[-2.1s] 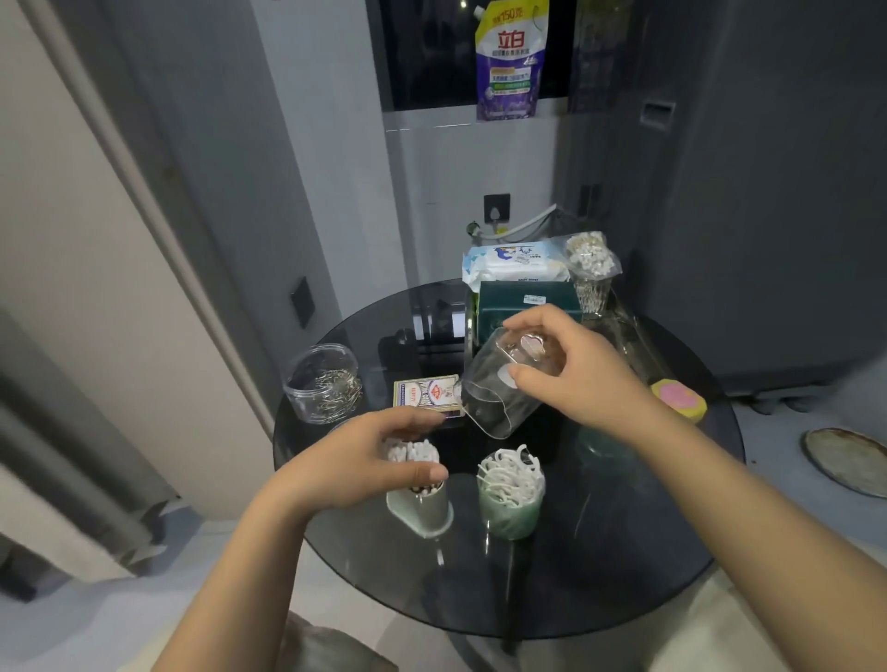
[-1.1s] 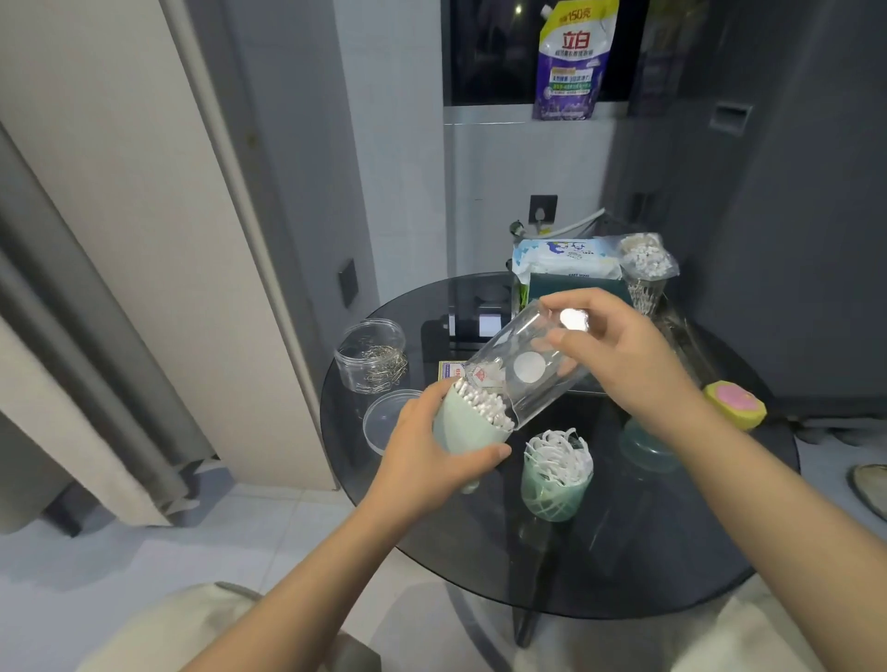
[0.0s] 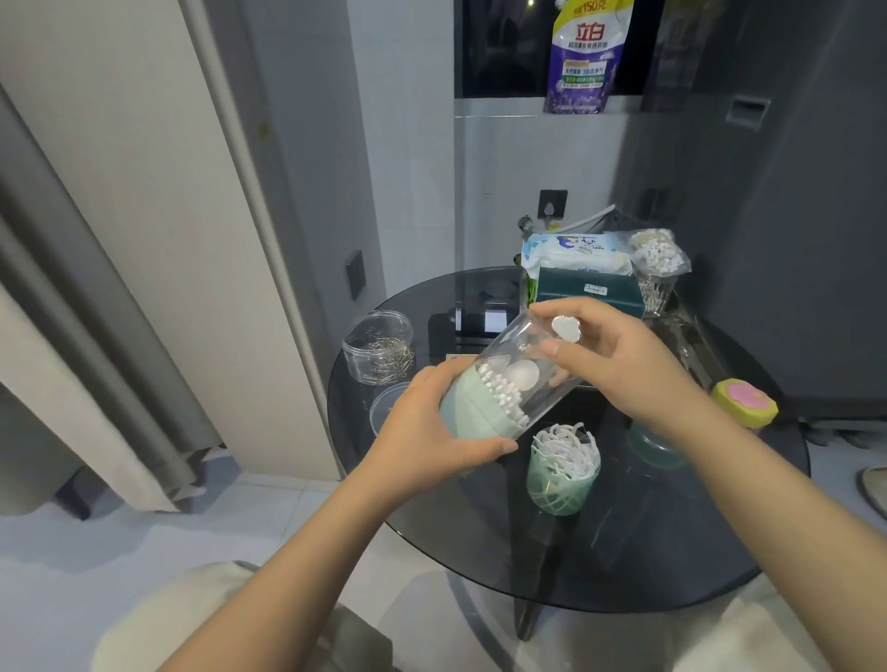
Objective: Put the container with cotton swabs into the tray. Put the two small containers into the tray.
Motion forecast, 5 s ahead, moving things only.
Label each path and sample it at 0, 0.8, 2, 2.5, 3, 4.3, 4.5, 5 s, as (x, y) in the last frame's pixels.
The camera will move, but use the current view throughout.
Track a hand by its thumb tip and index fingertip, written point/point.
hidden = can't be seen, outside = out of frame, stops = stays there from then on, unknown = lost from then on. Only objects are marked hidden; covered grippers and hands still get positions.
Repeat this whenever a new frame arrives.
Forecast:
pale green cotton swab holder: (481, 405) (508, 372) (704, 321) (694, 316) (681, 321) (658, 318) stops
clear swab holder cover: (523, 370) (521, 359) (709, 301) (693, 298) (678, 305) (661, 304) stops
dark green tissue pack: (588, 288) (588, 288) (588, 288) (588, 288) (604, 300) (587, 295) (585, 304) (585, 304)
left hand: (515, 446)/(489, 361) (535, 421)/(514, 329) (713, 335)/(696, 294) (689, 330)/(681, 325) (650, 315)/(634, 280) (636, 310)/(631, 278) (669, 319)/(663, 295) (688, 436)/(696, 402)
right hand: (535, 342)/(526, 312) (540, 332)/(535, 301) (721, 282)/(717, 282) (699, 273)/(698, 278) (676, 283)/(683, 287) (685, 282)/(688, 307) (702, 324)/(706, 337) (726, 418)/(715, 380)

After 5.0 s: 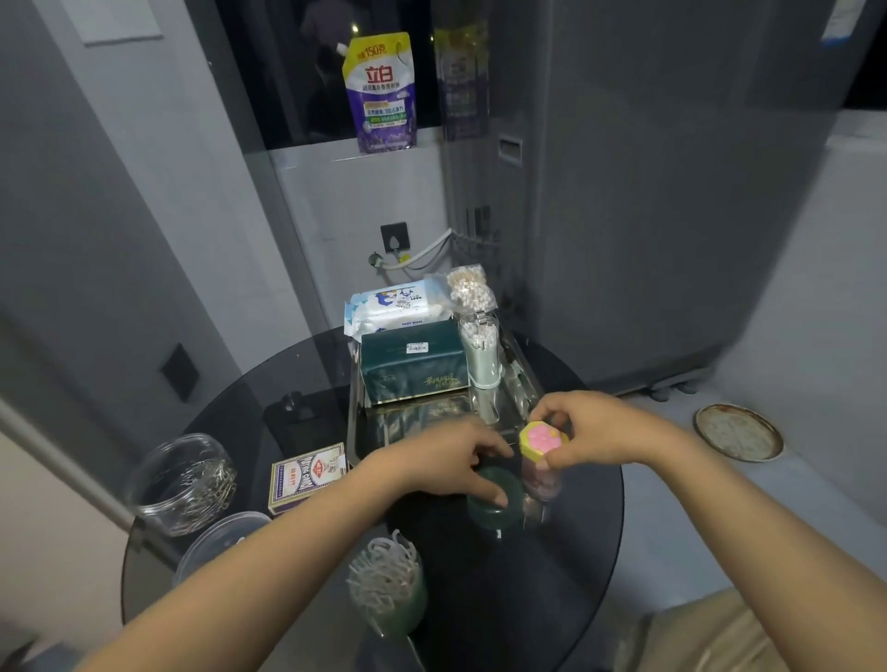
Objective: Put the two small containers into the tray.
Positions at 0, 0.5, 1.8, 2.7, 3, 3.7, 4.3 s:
green floss pick container: (388, 586) (388, 586) (391, 583) (393, 569) (393, 543) (369, 477) (385, 422)
translucent green lid: (496, 499) (488, 488) (373, 576) (381, 560) (356, 533) (321, 470) (364, 401)
pink container with yellow lid: (542, 454) (539, 463) (442, 554) (425, 558) (425, 558) (425, 558) (455, 490)
left hand: (508, 498)/(515, 451) (491, 522)/(502, 456) (396, 614)/(394, 514) (408, 607)/(394, 517) (382, 553)/(363, 490) (338, 477)/(329, 409) (384, 413)/(366, 372)
right hand: (535, 469)/(524, 426) (537, 472)/(517, 430) (436, 539)/(413, 492) (421, 589)/(407, 545) (398, 601)/(378, 521) (342, 487)/(336, 444) (448, 499)/(433, 462)

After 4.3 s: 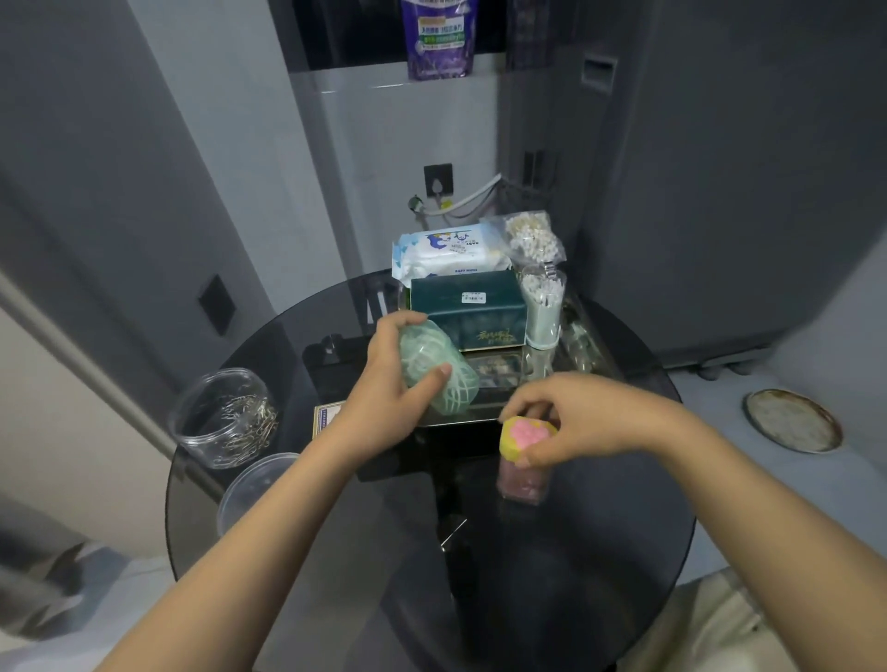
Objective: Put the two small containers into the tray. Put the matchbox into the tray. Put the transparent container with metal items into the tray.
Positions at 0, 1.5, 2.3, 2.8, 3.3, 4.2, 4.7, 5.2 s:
green floss pick container: (442, 374) (441, 348) stops
translucent green lid: (425, 349) (441, 331) stops
pink container with yellow lid: (525, 456) (494, 322) (488, 335) stops
matchbox: (328, 418) (370, 414) (392, 394) (525, 355) (550, 333) (541, 339) (527, 339) (541, 340)
left hand: (446, 364)/(432, 317) (389, 422)/(384, 373) (390, 433)/(398, 352) (483, 376)/(472, 310) (489, 367)/(490, 319) (487, 365)/(488, 317) (463, 378)/(467, 332) (321, 398)/(319, 360)
right hand: (513, 463)/(494, 422) (434, 362)/(432, 338) (407, 371)/(414, 354) (548, 346)/(540, 331) (575, 324)/(567, 311) (558, 329)/(572, 306) (519, 328)/(524, 308) (372, 387)/(374, 366)

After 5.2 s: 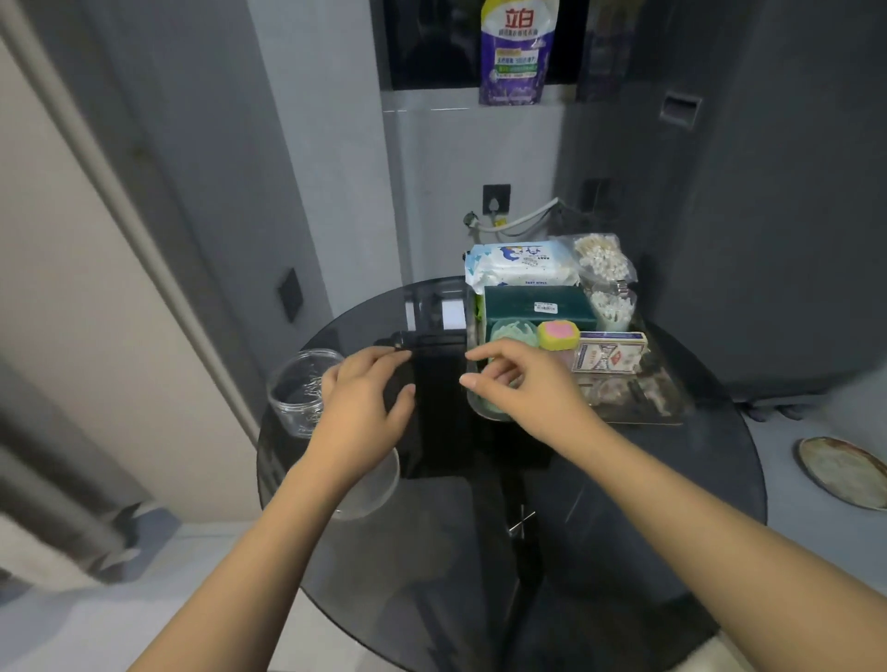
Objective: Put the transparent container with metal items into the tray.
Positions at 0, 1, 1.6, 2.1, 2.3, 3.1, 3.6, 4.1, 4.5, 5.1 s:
clear container of metal clips: (302, 391) (302, 391) (318, 389) (320, 385) (338, 385) (456, 385) (469, 396) (466, 403) (469, 405) (494, 406)
clear round lid with label: (366, 484) (380, 427) (405, 424) (406, 421) (424, 401) (487, 377) (504, 368) (496, 382) (499, 388) (530, 393)
left hand: (409, 383)/(408, 349) (411, 459)/(377, 365) (357, 396)/(324, 358) (350, 400)/(258, 353) (369, 404)/(269, 339) (489, 412)/(436, 331) (479, 357)/(469, 348) (477, 370)/(461, 343) (482, 378)/(465, 340) (508, 368)/(504, 337)
right hand: (462, 376)/(464, 357) (411, 407)/(392, 422) (396, 410)/(395, 403) (399, 409)/(400, 402) (404, 392)/(418, 374) (480, 401)/(466, 330) (496, 393)/(490, 323) (495, 379)/(483, 355) (494, 380)/(484, 351) (516, 379)/(504, 355)

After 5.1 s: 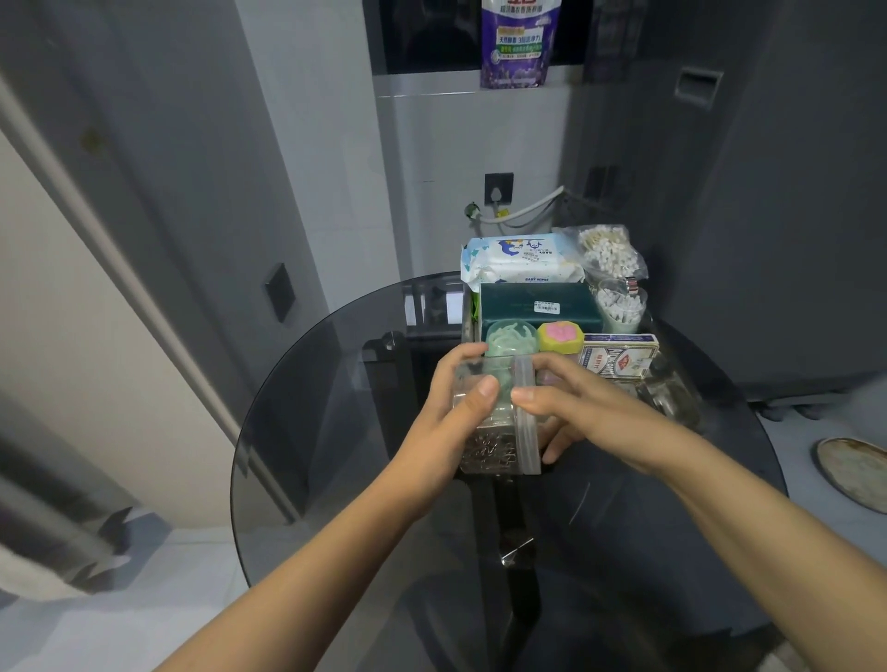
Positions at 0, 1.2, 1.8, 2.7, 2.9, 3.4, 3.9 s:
pale green cotton swab holder: (621, 312) (621, 312) (621, 312) (586, 314) (547, 316) (446, 322) (396, 332)
clear swab holder cover: (622, 303) (622, 303) (622, 303) (587, 305) (547, 307) (445, 313) (395, 322)
green floss pick container: (510, 346) (510, 346) (510, 346) (468, 365) (429, 371) (329, 389) (272, 402)
translucent green lid: (510, 335) (510, 335) (510, 335) (468, 341) (428, 348) (325, 365) (265, 378)
pink container with yellow lid: (560, 339) (560, 339) (560, 339) (517, 358) (477, 362) (377, 377) (321, 388)
matchbox: (618, 356) (618, 356) (618, 356) (574, 352) (537, 353) (441, 360) (389, 368)
clear container of metal clips: (489, 418) (633, 400) (640, 395) (585, 395) (542, 399) (446, 406) (392, 415)
clear round lid with label: (525, 414) (639, 389) (646, 387) (587, 389) (543, 393) (447, 400) (392, 409)
metal tray: (585, 374) (585, 374) (585, 374) (526, 379) (484, 384) (381, 399) (329, 410)
dark green tissue pack: (539, 306) (539, 306) (539, 306) (502, 310) (463, 313) (362, 327) (308, 337)
blue and white wet wipes pack: (521, 259) (521, 259) (521, 259) (495, 262) (458, 266) (358, 276) (308, 286)
plastic bag of cotton swabs: (611, 252) (611, 252) (611, 252) (586, 258) (547, 260) (444, 265) (397, 274)
left hand: (500, 383)/(498, 346) (525, 385)/(548, 388) (489, 387)/(489, 359) (418, 392)/(409, 366) (379, 401)/(375, 377) (280, 428)/(271, 403) (233, 437)/(224, 421)
right hand: (510, 396)/(499, 364) (614, 376)/(682, 382) (658, 371)/(676, 346) (628, 352)/(642, 348) (585, 358)/(601, 351) (473, 365)/(491, 352) (413, 388)/(441, 369)

